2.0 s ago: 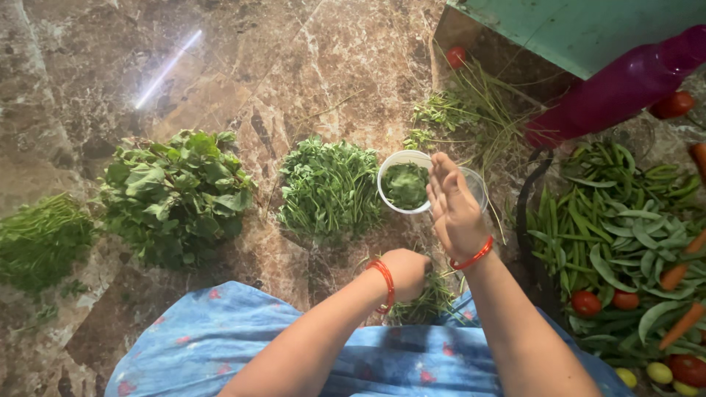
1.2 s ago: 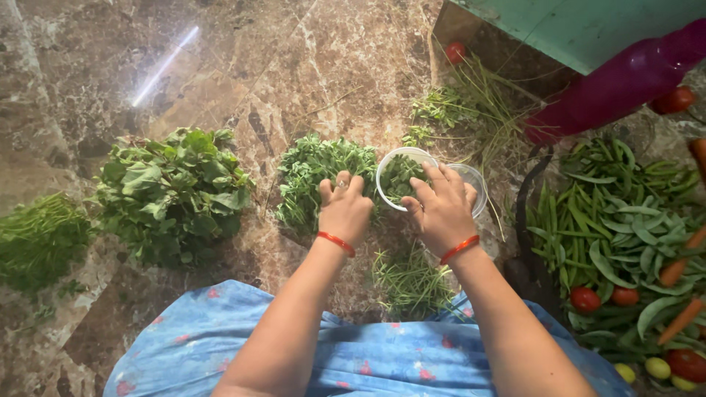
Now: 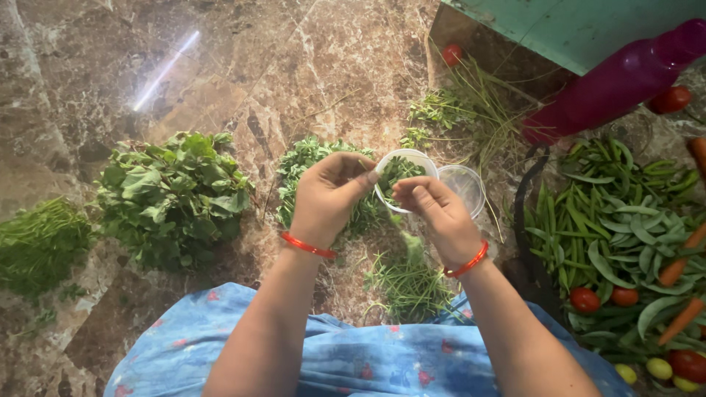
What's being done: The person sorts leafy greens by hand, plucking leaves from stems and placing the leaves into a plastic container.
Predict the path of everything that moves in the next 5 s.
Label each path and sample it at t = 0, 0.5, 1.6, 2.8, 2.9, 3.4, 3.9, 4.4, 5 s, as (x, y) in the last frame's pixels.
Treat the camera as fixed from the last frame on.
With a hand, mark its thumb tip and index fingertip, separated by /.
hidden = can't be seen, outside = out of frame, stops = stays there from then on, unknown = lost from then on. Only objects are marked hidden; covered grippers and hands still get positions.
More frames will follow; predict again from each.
leafy green sprig: (408, 240) (392, 193) (411, 188) hidden hidden hidden hidden hidden hidden
left hand: (374, 177)/(372, 167) (388, 193)/(384, 182) (405, 198)/(408, 190) (369, 223)/(369, 225) (369, 218)/(368, 220) (384, 199)/(389, 194) (397, 216)/(403, 217) (360, 216)/(364, 216) (368, 217)/(372, 212)
right hand: (419, 188)/(402, 186) (397, 207)/(391, 205) (415, 203)/(406, 213) (426, 187)/(424, 171) (425, 188)/(422, 172) (415, 194)/(394, 195) (410, 230)/(403, 228) (425, 185)/(424, 167) (418, 191)/(416, 177)

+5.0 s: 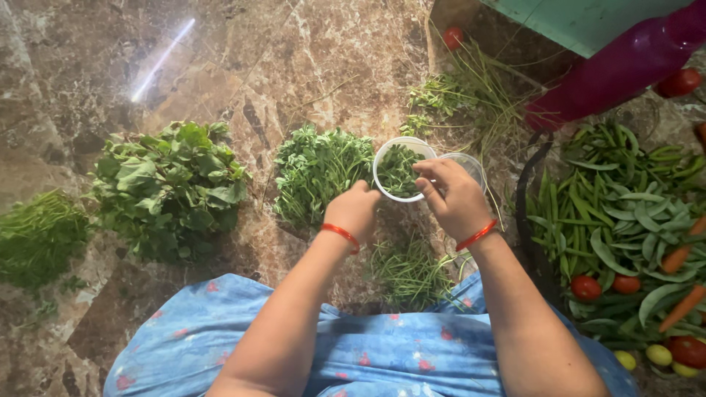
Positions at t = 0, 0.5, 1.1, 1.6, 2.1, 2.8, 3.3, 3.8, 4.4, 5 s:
leafy green sprig: hidden (373, 211) (389, 216) (398, 185) (396, 193) (387, 194) (406, 220) (408, 220) (405, 236) hidden
left hand: (368, 208)/(372, 203) (377, 185)/(385, 174) (386, 185)/(386, 178) (361, 151)/(356, 149) (390, 176)/(387, 170) (372, 159)/(379, 168) (393, 191)/(400, 201) (405, 303)/(403, 282) (399, 221)/(401, 220) (372, 250)/(373, 241)
right hand: (418, 181)/(417, 166) (412, 185)/(403, 178) (415, 180)/(390, 183) (382, 227)/(375, 214) (414, 184)/(394, 189) (401, 201)/(396, 210) (417, 235)/(414, 244) (418, 227)/(414, 238) (426, 232)/(418, 243) (397, 204)/(392, 197)

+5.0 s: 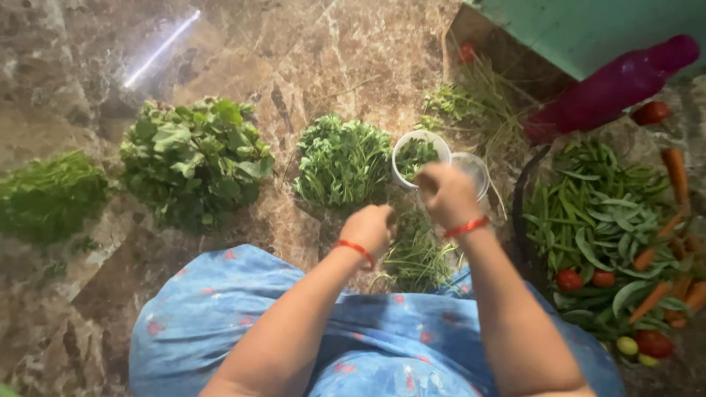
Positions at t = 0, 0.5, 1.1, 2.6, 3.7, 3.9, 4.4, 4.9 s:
leafy green sprig: hidden (393, 193) (407, 171) (414, 188) (425, 236) hidden hidden hidden
left hand: (387, 228)/(388, 220) (384, 179)/(385, 171) (399, 159)/(400, 157) (405, 177)/(411, 168) (409, 236)/(412, 233) (413, 245)/(421, 244) (357, 150)/(354, 148) (367, 156)/(367, 153)
right hand: (420, 182)/(416, 176) (403, 190)/(403, 185) (428, 164)/(413, 149) (431, 156)/(411, 151) (441, 155)/(438, 159) (437, 149)/(440, 126) (396, 215)/(387, 206) (402, 190)/(399, 189)

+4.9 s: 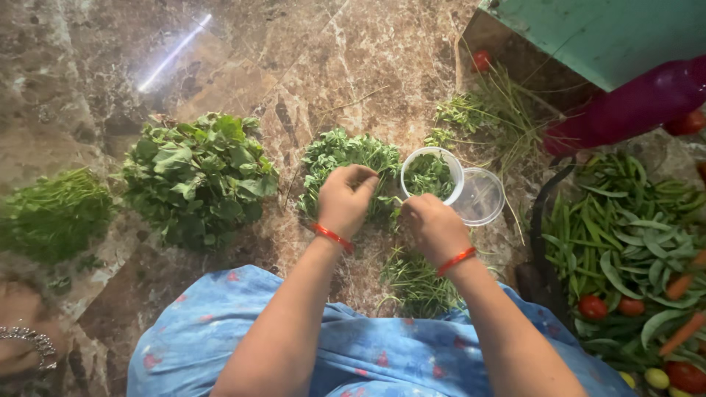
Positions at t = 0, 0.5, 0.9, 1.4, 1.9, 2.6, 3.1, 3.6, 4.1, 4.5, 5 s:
bundle of long green drumstick pods: hidden hidden hidden outside outside outside outside outside (113, 253) (388, 212) outside
leafy green sprig: (394, 205) (414, 209) (399, 207) (405, 206) hidden hidden hidden hidden hidden hidden hidden
left hand: (372, 180)/(373, 176) (409, 214)/(408, 207) (397, 189)/(397, 186) (405, 194)/(407, 190) (409, 269)/(405, 262) (380, 202)/(368, 189) (108, 315)/(69, 320) (88, 380)/(67, 389) (163, 197)/(169, 187) (473, 239)/(466, 241) (498, 267)/(531, 237)
right hand: (410, 215)/(407, 213) (423, 211)/(424, 204) (406, 206)/(393, 213) (409, 210)/(396, 214) (445, 193)/(445, 183) (400, 246)/(402, 242) (425, 243)/(420, 231) (416, 246)/(412, 230) (450, 244)/(471, 228) (481, 282)/(494, 241) (682, 282)/outside

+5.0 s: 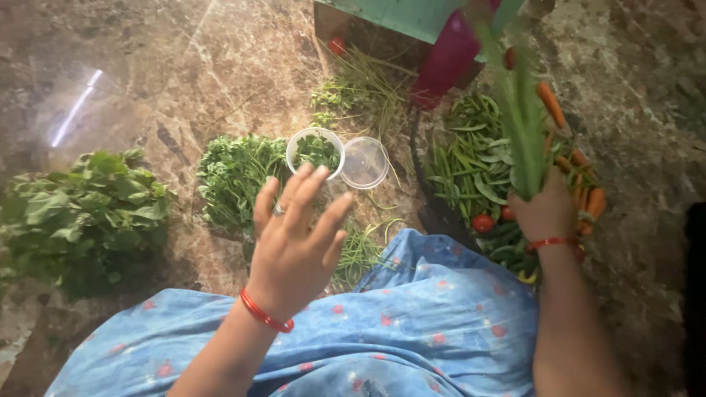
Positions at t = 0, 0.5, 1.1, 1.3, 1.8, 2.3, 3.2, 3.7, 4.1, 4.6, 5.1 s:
bundle of long green drumstick pods: (523, 121) (432, 146) (448, 161) stops
leafy green sprig: hidden hidden hidden hidden (292, 200) (344, 207) (356, 177) (328, 191) (325, 205) (332, 215) (338, 212)
left hand: (339, 231)/(346, 197) (317, 251)/(320, 229) (222, 191)/(219, 188) (219, 190)/(216, 188) (247, 200)/(245, 198) (257, 209)/(252, 197) (318, 243)/(336, 225) (325, 215)/(333, 201) (310, 197)/(314, 196) (320, 202)/(326, 207) (348, 228)/(340, 230)
right hand: (510, 191)/(539, 166) (462, 200)/(478, 167) (301, 212)/(295, 203) (274, 211)/(276, 205) (301, 213)/(305, 214) (349, 224)/(350, 224) (356, 201)/(356, 202) (344, 220)/(342, 222) (362, 192)/(353, 202) (347, 207)/(335, 211) (354, 199)/(344, 203)

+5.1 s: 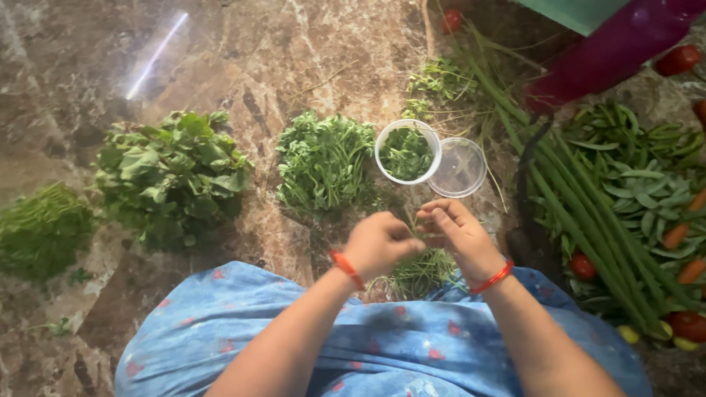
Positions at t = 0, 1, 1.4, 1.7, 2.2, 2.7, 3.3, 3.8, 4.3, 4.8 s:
small handful of loose green leaves: hidden hidden hidden hidden (380, 206) (396, 241) (393, 227) (388, 224) (409, 232) (419, 224)
left hand: (422, 246)/(411, 244) (368, 222)/(373, 219) (363, 227)/(372, 214) (347, 184)/(345, 175) (346, 189)/(345, 182) (386, 199)/(413, 214) (369, 188)/(413, 199) (358, 186)/(412, 195) (369, 206)/(419, 185) (309, 169)/(352, 156)
right hand: (437, 215)/(424, 214) (402, 259)/(391, 240) (411, 246)/(404, 235) (376, 222)/(375, 195) (382, 214)/(388, 205) (415, 235)/(403, 223) (415, 241)/(412, 216) (429, 220)/(430, 205) (440, 203)/(402, 207) (468, 191)/(406, 191)

